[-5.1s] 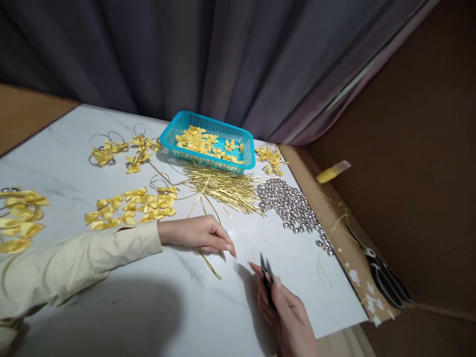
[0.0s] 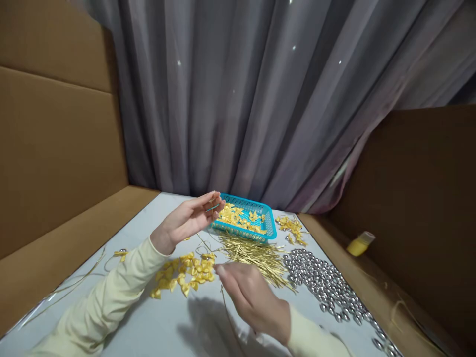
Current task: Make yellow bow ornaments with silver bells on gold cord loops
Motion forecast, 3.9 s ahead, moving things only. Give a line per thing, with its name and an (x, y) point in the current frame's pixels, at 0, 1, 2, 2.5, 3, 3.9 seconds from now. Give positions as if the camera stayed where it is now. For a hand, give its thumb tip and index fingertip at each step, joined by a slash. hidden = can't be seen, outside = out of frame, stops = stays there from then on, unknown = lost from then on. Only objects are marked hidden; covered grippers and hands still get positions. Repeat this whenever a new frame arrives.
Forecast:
thin gold cord: (208, 243) (257, 269) (268, 294) (268, 282) (261, 281) (256, 289)
left hand: (213, 197)/(217, 196) (264, 300)/(274, 311) (277, 349)/outside unknown

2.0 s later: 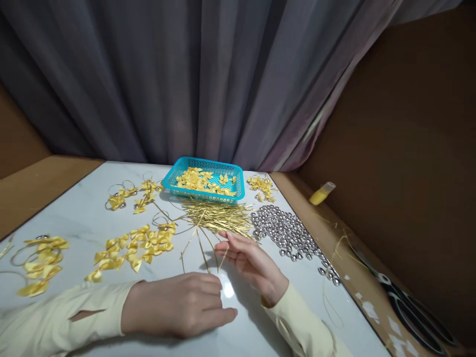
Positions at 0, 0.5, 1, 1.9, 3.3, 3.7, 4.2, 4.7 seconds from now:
thin gold cord: (224, 257) (225, 246) (218, 245) (211, 254) (212, 255) hidden hidden hidden
yellow ribbon bow: hidden hidden (166, 228) hidden (208, 257) (215, 236) (210, 234) (207, 235)
right hand: (228, 231)/(218, 233) (226, 232)/(231, 239) (224, 237)/(222, 238) (215, 244)/(211, 249) (213, 247)/(208, 252) (229, 247)/(217, 238) (219, 263)/(200, 250) (220, 247)/(212, 244)

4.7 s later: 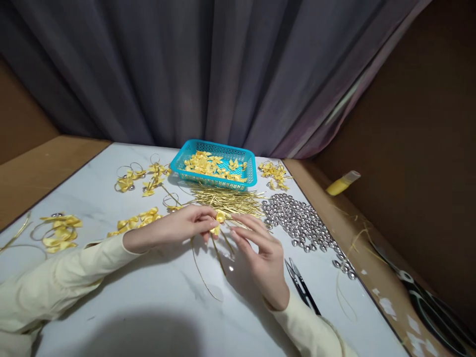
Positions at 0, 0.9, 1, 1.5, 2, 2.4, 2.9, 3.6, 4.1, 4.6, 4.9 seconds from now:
yellow ribbon bow: (218, 221) (226, 234) (226, 234) (228, 226) (227, 219) (228, 220) (228, 224) (229, 223) (229, 224) (230, 232) (231, 231)
left hand: (223, 224)/(219, 231) (229, 232)/(225, 244) (230, 229)/(224, 243) (228, 224)/(224, 235) (227, 219)/(222, 228) (225, 220)/(217, 231) (225, 225)/(211, 239) (225, 226)/(214, 244) (226, 228)/(215, 247) (224, 236)/(229, 244) (224, 235)/(230, 238)
right hand: (233, 236)/(224, 232) (236, 231)/(231, 231) (237, 232)/(232, 231) (245, 228)/(239, 230) (243, 238)/(236, 242) (242, 240)/(234, 241) (238, 247)/(228, 250) (238, 247)/(228, 253) (238, 244)/(230, 253) (237, 244)/(231, 254) (238, 238)/(231, 247)

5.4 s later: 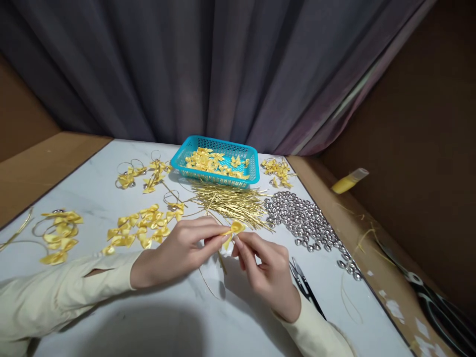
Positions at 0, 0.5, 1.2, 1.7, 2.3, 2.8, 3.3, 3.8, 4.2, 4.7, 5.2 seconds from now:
yellow ribbon bow: (234, 232) (233, 232) (231, 233) (232, 236) (229, 240) (227, 252) (235, 246) (235, 245) (239, 247) (237, 258) (239, 259)
left hand: (225, 237)/(234, 238) (230, 219)/(218, 247) (228, 238)/(232, 239) (226, 242)/(233, 246) (223, 241)/(225, 248) (227, 248)/(228, 256) (233, 243)/(222, 258) (233, 244)/(220, 259) (234, 241)/(231, 252) (232, 247)/(230, 261) (233, 247)/(230, 260)
right hand: (241, 244)/(233, 252) (239, 244)/(229, 240) (237, 243)/(232, 233) (233, 244)/(231, 258) (241, 236)/(240, 241) (228, 233)/(239, 253) (240, 227)/(238, 245) (244, 225)/(239, 243) (241, 225)/(241, 247) (240, 227)/(245, 263) (234, 228)/(238, 260)

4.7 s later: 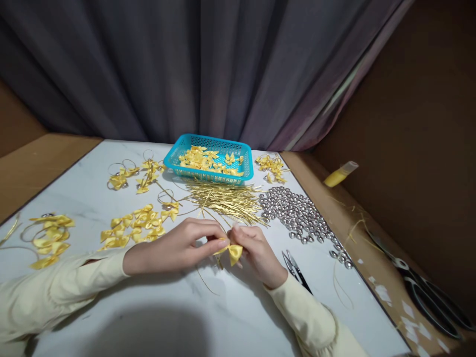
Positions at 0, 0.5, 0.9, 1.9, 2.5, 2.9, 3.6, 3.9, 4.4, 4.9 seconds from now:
thin gold cord: (227, 238) (227, 234) (226, 232) (254, 233) (292, 242) (308, 244) (301, 237) (297, 234) (290, 227) (335, 171)
yellow ribbon bow: (231, 252) (233, 253) (233, 254) (235, 264) (289, 263) (298, 253) (298, 258) (300, 255) (286, 241) (270, 197)
small silver bell: hidden hidden hidden hidden hidden hidden (299, 232) (296, 232) (315, 201) (366, 155)
left hand: (225, 242)/(225, 255) (226, 242)/(225, 255) (227, 244)/(225, 257) (231, 255)/(227, 268) (287, 260)/(280, 265) (294, 248)/(292, 251) (295, 251)/(291, 257) (298, 245)/(297, 252) (281, 236)/(276, 246) (257, 193)/(259, 206)
right hand: (233, 222)/(239, 257) (227, 223)/(233, 254) (227, 227)/(235, 254) (258, 206)/(254, 219) (295, 223)/(284, 219) (318, 243)/(321, 245) (309, 244)/(309, 245) (295, 239)/(292, 234) (316, 200)/(317, 200) (378, 141)/(371, 156)

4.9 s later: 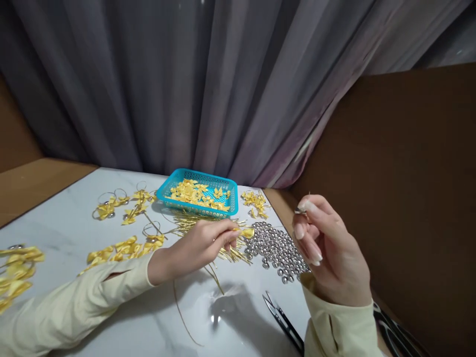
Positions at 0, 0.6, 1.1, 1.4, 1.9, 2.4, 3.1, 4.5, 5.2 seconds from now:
thin gold cord: (286, 218) (285, 235) (288, 238) (265, 242) (261, 246) (254, 238) (244, 228) (262, 228) (278, 225)
yellow ribbon bow: (245, 234) (239, 229) (237, 230) (238, 229) (243, 235) (244, 238) (244, 244) (247, 260) (245, 261)
small silver bell: (300, 210) (308, 239) (306, 238) (292, 266) (255, 268) (247, 269) hidden (243, 267) hidden
left hand: (235, 230)/(237, 242) (231, 225)/(232, 237) (234, 223)/(231, 238) (234, 224)/(234, 239) (238, 234)/(241, 241) (240, 234)/(244, 245) (238, 236)/(232, 254) (247, 253)/(255, 262) (252, 275)/(253, 277)
right hand: (302, 204)/(304, 211) (311, 241)/(315, 243) (305, 239)/(304, 243) (296, 267)/(298, 269) (278, 252)/(279, 254) (262, 239)/(260, 244) (259, 222)/(257, 230) (284, 207)/(281, 218) (293, 202)/(292, 209)

